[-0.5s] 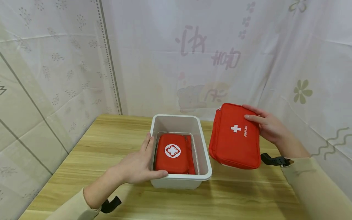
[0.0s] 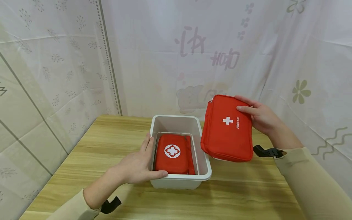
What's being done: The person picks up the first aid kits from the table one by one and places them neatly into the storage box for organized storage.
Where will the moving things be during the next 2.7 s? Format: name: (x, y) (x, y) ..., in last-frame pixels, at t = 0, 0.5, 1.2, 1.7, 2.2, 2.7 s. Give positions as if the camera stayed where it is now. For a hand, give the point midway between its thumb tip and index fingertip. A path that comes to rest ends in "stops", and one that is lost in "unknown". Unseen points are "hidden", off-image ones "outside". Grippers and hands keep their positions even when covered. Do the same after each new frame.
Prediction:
red first aid pouch with white cross and FIRST AID text: (228, 128) (212, 126) (188, 129) (177, 139) (171, 145) (174, 149)
right hand: (243, 102) (225, 99) (198, 101) (185, 111) (183, 119) (191, 119)

